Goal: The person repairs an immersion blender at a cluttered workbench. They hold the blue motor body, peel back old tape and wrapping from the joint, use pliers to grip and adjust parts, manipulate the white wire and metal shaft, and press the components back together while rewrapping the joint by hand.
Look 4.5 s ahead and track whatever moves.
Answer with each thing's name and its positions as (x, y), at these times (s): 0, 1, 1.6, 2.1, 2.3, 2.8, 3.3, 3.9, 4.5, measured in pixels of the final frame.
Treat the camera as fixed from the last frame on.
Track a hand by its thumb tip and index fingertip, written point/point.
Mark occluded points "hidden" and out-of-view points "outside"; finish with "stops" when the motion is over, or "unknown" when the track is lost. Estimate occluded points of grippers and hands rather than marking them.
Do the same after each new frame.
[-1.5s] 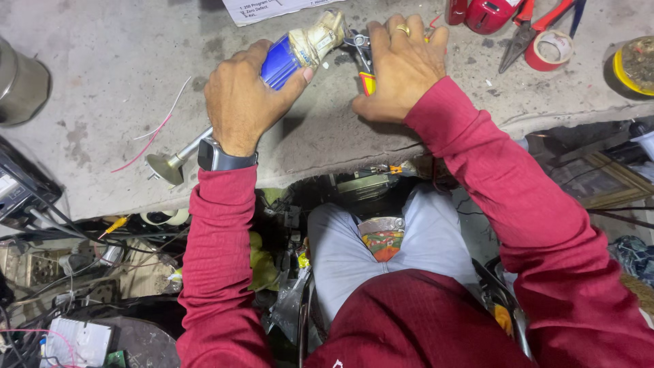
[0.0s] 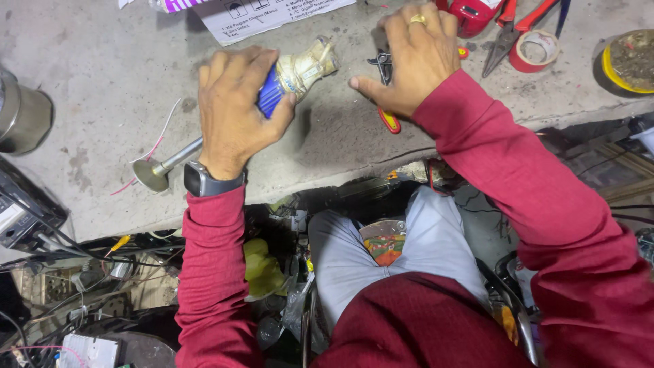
blue immersion blender: (272, 90) (306, 85) (293, 95) (282, 104) (281, 104) (293, 123) (291, 119) (300, 131) (304, 133)
yellow and red cutting pliers: (388, 87) (409, 83) (409, 83) (409, 83) (409, 83) (409, 83) (409, 83) (409, 83) (408, 114)
left hand: (293, 99)/(276, 54) (307, 62)/(304, 58) (317, 66)/(312, 64) (309, 38)/(307, 32) (314, 34)/(309, 31) (347, 86)/(350, 59) (347, 76)/(350, 64) (361, 84)/(360, 77) (360, 80)/(358, 78)
right hand: (357, 81)/(386, 26) (319, 86)/(318, 47) (327, 77)/(326, 50) (328, 92)/(326, 42) (333, 95)/(331, 42) (351, 110)/(343, 52) (354, 107)/(357, 45) (382, 133)/(433, 49) (411, 144)/(423, 77)

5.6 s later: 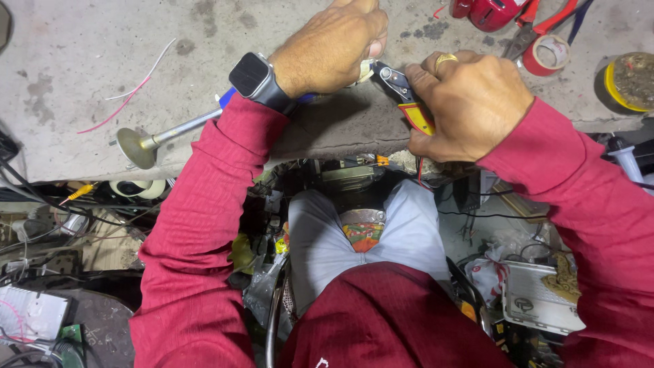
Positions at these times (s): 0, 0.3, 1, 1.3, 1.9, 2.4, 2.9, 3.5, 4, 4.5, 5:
blue immersion blender: (305, 98) (305, 98) (315, 87) (314, 79) (247, 95) (254, 84) (248, 80) (224, 74) (220, 73) (216, 73) (215, 70)
yellow and red cutting pliers: (406, 100) (415, 89) (477, 45) (477, 45) (477, 45) (477, 45) (477, 45) (453, 94) (391, 125) (373, 111) (376, 105)
crumpled clear tape wrapping: hidden hidden hidden hidden hidden (367, 78) (352, 63) (338, 57) (340, 49) stops
left hand: (364, 54)/(365, 44) (364, 50)/(364, 43) (384, 31)/(370, 27) (383, 13)/(374, 4) (386, 71)/(344, 9) (367, 104)/(370, 15) (354, 108)/(360, 23) (340, 95)/(337, 36) (339, 86)/(339, 35) stops
right hand: (417, 134)/(415, 73) (427, 112)/(407, 92) (365, 102)/(395, 56) (359, 70)/(385, 45) (422, 23)/(411, 12) (432, 33)/(422, 30) (419, 97)/(470, 25) (429, 147)/(470, 41) (404, 118)/(350, 123) (406, 90)/(354, 106) (395, 114)/(350, 91)

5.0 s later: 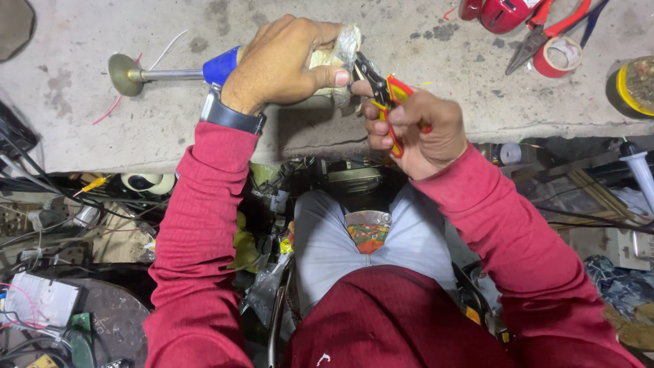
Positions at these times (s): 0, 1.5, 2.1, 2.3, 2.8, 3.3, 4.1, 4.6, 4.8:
blue immersion blender: (227, 65) (230, 66) (232, 63) (232, 64) (232, 68) (232, 68) (235, 73) (238, 71) (236, 76)
yellow and red cutting pliers: (385, 98) (390, 95) (398, 91) (448, 65) (397, 93) (453, 47) (470, 43) stops
crumpled clear tape wrapping: (347, 47) (346, 51) (347, 52) (346, 52) (346, 53) (346, 55) (345, 58) (344, 68) (344, 74)
left hand: (346, 83)/(349, 37) (346, 91)/(347, 35) (343, 88)/(344, 29) (345, 89)/(344, 31) (341, 92)/(347, 32) (345, 91)/(347, 35) (351, 69)/(342, 40) (359, 87)/(337, 56) (360, 98)/(339, 60)
right hand: (404, 110)/(359, 87) (412, 80)/(361, 88) (399, 118)/(366, 76) (484, 81)/(416, 48) (419, 88)/(365, 84) (449, 92)/(415, 24) (367, 77)/(378, 89) (387, 17)/(406, 18) outside

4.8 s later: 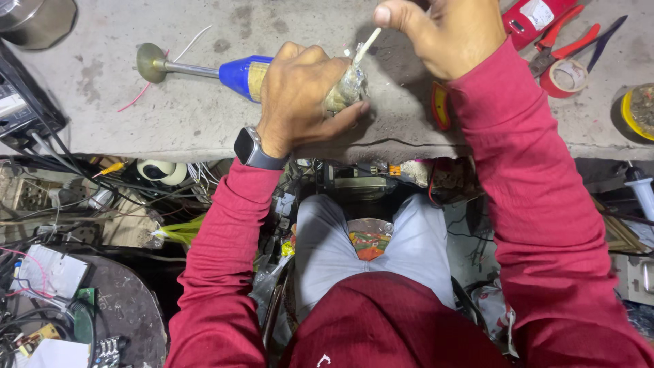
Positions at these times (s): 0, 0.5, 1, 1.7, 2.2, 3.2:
crumpled clear tape wrapping: (352, 84) (349, 94) (358, 90) (355, 72) (353, 69) (341, 99)
left hand: (365, 107)/(348, 71) (364, 91)/(340, 85) (351, 78)/(342, 74) (378, 104)/(351, 49) (369, 89)/(350, 45) (346, 120)/(324, 44)
right hand: (385, 14)/(398, 11) (382, 75)/(399, 24) (374, 106)/(386, 71) (367, 74)/(368, 54) (373, 62)/(366, 55) (346, 60)/(341, 58)

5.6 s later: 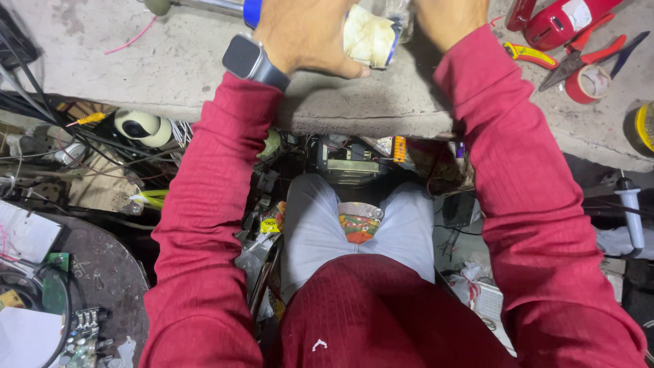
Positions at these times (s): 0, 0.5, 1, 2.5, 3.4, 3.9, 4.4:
blue immersion blender: (307, 22) (271, 24) (265, 45) (263, 55) (260, 43) (268, 25) (277, 5)
crumpled clear tape wrapping: hidden hidden hidden (360, 103) (477, 172) (474, 103) (428, 104)
left hand: (362, 71)/(346, 12) (375, 82)/(353, 21) (369, 102)/(355, 44) (352, 122)/(340, 72) (349, 103)/(340, 47) unknown

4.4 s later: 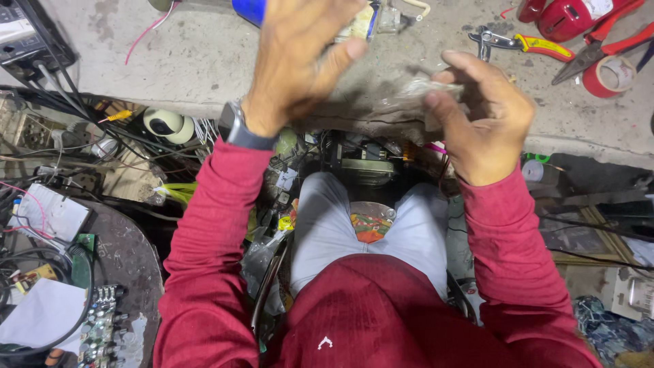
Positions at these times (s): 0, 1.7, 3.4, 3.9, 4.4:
crumpled clear tape wrapping: (421, 97) (269, 90) hidden hidden hidden
right hand: (432, 96)/(453, 66) (449, 76)/(452, 87) (452, 88)/(453, 86) (446, 92)/(449, 88) (435, 71)/(442, 71)

